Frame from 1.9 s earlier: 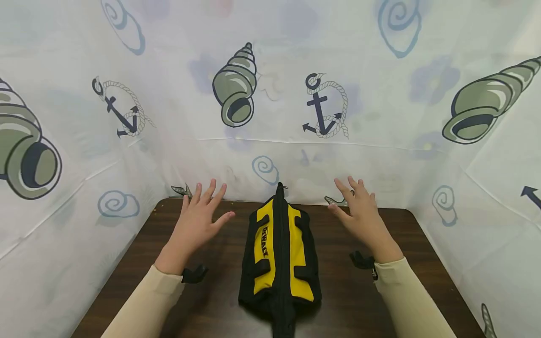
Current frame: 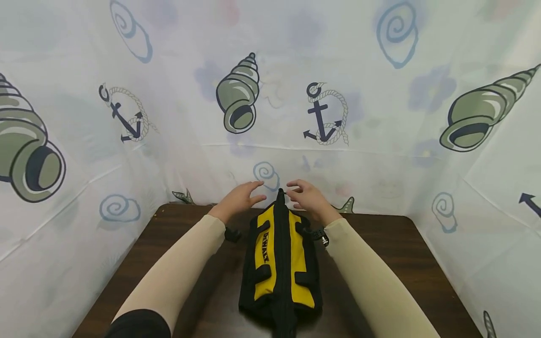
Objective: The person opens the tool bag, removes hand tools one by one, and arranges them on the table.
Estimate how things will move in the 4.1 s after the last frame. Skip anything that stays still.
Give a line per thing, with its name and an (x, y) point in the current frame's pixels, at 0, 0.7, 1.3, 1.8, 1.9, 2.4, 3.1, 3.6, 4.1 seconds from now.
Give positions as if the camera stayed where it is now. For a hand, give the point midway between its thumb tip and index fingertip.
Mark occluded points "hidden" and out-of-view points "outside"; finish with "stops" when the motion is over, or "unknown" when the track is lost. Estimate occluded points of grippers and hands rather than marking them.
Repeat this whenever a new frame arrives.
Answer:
left hand: (258, 190) (276, 187) (274, 194) stops
right hand: (279, 188) (277, 192) (277, 195) (277, 200) (277, 201) (278, 215) (278, 230) (272, 247) (277, 279)

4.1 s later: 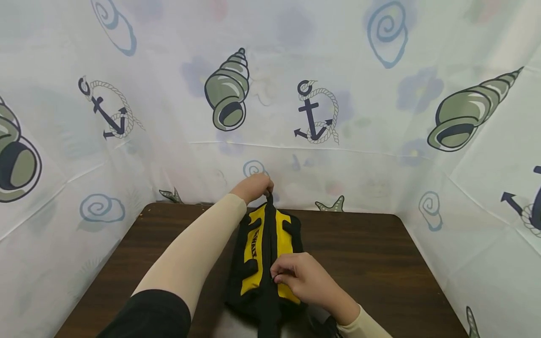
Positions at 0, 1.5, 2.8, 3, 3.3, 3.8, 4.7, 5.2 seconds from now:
left hand: (263, 195) (261, 207) (257, 239) (247, 239) (235, 236) (226, 223) (209, 218) (207, 218)
right hand: (266, 279) (268, 297) (272, 241) (280, 238) (294, 240) (307, 235) (322, 229) (323, 229)

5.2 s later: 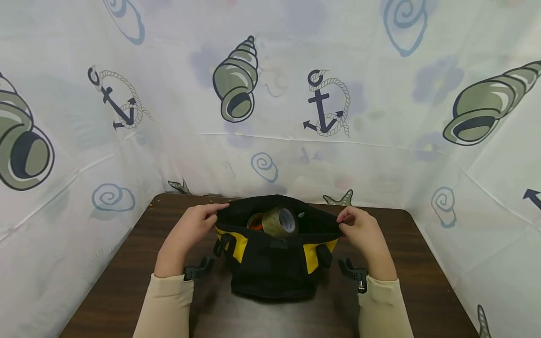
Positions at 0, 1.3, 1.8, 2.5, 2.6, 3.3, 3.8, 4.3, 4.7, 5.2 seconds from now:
left hand: (215, 210) (238, 205) (243, 215) (243, 218) stops
right hand: (332, 224) (313, 222) (299, 219) (268, 201) (265, 201) (264, 206) (269, 213) (269, 214) (265, 216) (262, 220)

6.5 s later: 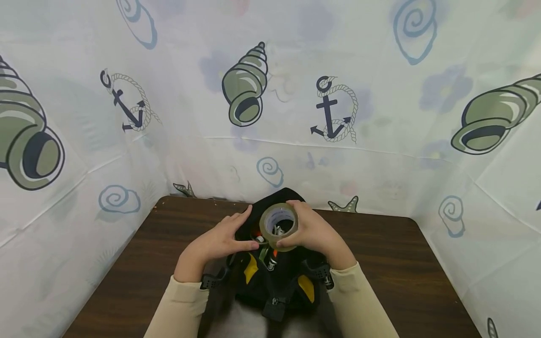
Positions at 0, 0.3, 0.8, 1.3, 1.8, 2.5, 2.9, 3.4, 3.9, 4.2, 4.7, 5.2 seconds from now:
wide roll of clear tan packing tape: (279, 224) (287, 220) (319, 212) (344, 205) (348, 208) (346, 222) stops
right hand: (274, 222) (280, 218) (313, 211) (338, 203) (343, 205) (341, 218) (343, 220) (345, 218) (347, 200) (348, 195) (329, 199) (293, 209)

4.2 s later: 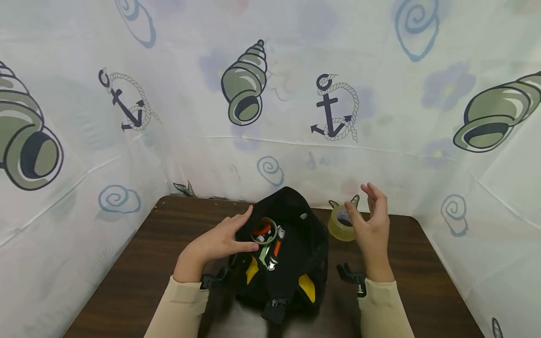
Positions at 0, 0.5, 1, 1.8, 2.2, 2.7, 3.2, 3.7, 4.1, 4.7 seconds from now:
right hand: (348, 194) (329, 199) (292, 209) (257, 227) (257, 223) (257, 226) (257, 228) (260, 233) (261, 233) (265, 228)

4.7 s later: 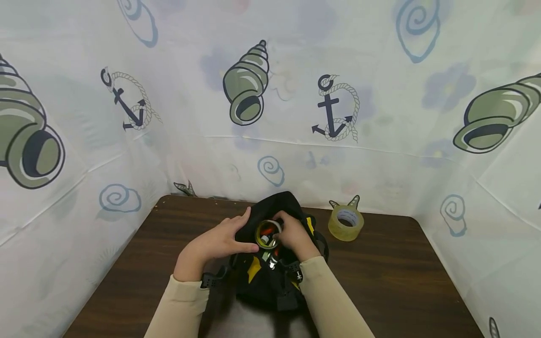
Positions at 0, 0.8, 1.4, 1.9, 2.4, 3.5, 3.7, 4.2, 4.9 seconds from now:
thin white tape roll with yellow core: (269, 234) (281, 237) (289, 225) (314, 212) (348, 205) (381, 219) (380, 224) (375, 229) (377, 231)
right hand: (266, 228) (274, 223) (290, 216) (318, 206) (353, 202) (387, 219) (384, 224) (379, 232) (381, 233)

